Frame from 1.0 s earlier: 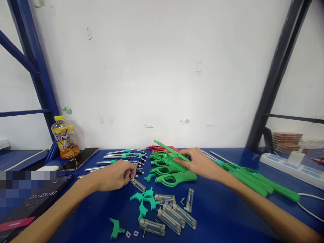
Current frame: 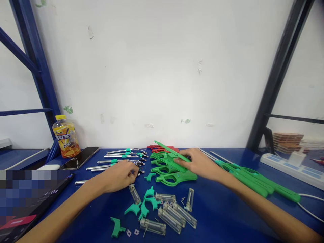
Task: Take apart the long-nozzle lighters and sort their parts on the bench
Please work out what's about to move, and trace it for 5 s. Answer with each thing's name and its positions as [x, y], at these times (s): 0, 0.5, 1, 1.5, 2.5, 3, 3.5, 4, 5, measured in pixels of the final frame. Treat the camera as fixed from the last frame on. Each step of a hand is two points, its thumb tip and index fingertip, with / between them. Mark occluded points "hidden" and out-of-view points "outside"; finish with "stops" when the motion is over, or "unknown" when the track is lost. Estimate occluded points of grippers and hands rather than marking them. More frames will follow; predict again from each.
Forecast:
clear plastic fuel tank: [135, 194] [135, 194] [135, 194] [139, 189] [135, 165] hidden hidden hidden [143, 173]
left hand: [131, 176]/[130, 182] [130, 176]/[134, 181] [128, 182]/[135, 185] [137, 188]/[136, 186] [145, 151]/[148, 156] [149, 162]/[149, 167] [152, 174]/[150, 181] [153, 179]/[153, 186] [149, 177]/[150, 172]
right hand: [175, 159]/[186, 165] [175, 159]/[185, 166] [175, 159]/[184, 166] [175, 160]/[183, 167] [174, 158]/[184, 165] [175, 158]/[185, 166] [175, 158]/[185, 166] [175, 159]/[185, 166] [183, 154]/[187, 158]

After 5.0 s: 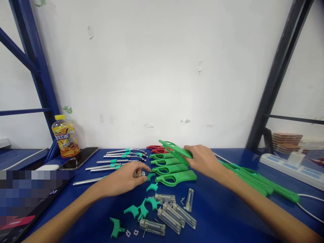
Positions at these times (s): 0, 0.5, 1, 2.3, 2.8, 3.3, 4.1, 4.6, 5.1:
green lighter casing halves: [177, 153] [177, 153] [199, 150] [202, 166] [202, 166] [197, 160] [197, 154] stops
clear plastic fuel tank: [142, 173] [140, 178] [140, 174] [133, 188] [134, 189] [134, 189] [134, 187] [135, 187] hidden
green long-nozzle lighter: [241, 177] [241, 177] [241, 177] [241, 177] [241, 177] [241, 177] [245, 176] [233, 151] [181, 155]
left hand: [149, 178]/[150, 172] [146, 181]/[148, 185] [148, 177]/[147, 179] [145, 177]/[144, 180] [146, 176]/[145, 180] [147, 175]/[146, 181] [147, 172]/[145, 179] [146, 166]/[145, 174] [152, 169]/[163, 158]
right hand: [183, 154]/[187, 158] [183, 154]/[187, 158] [202, 152]/[205, 153] [197, 168]/[207, 171] [197, 163]/[206, 165] [193, 161]/[199, 160] [225, 170]/[224, 169] [216, 144]/[217, 146] [176, 168]/[174, 168]

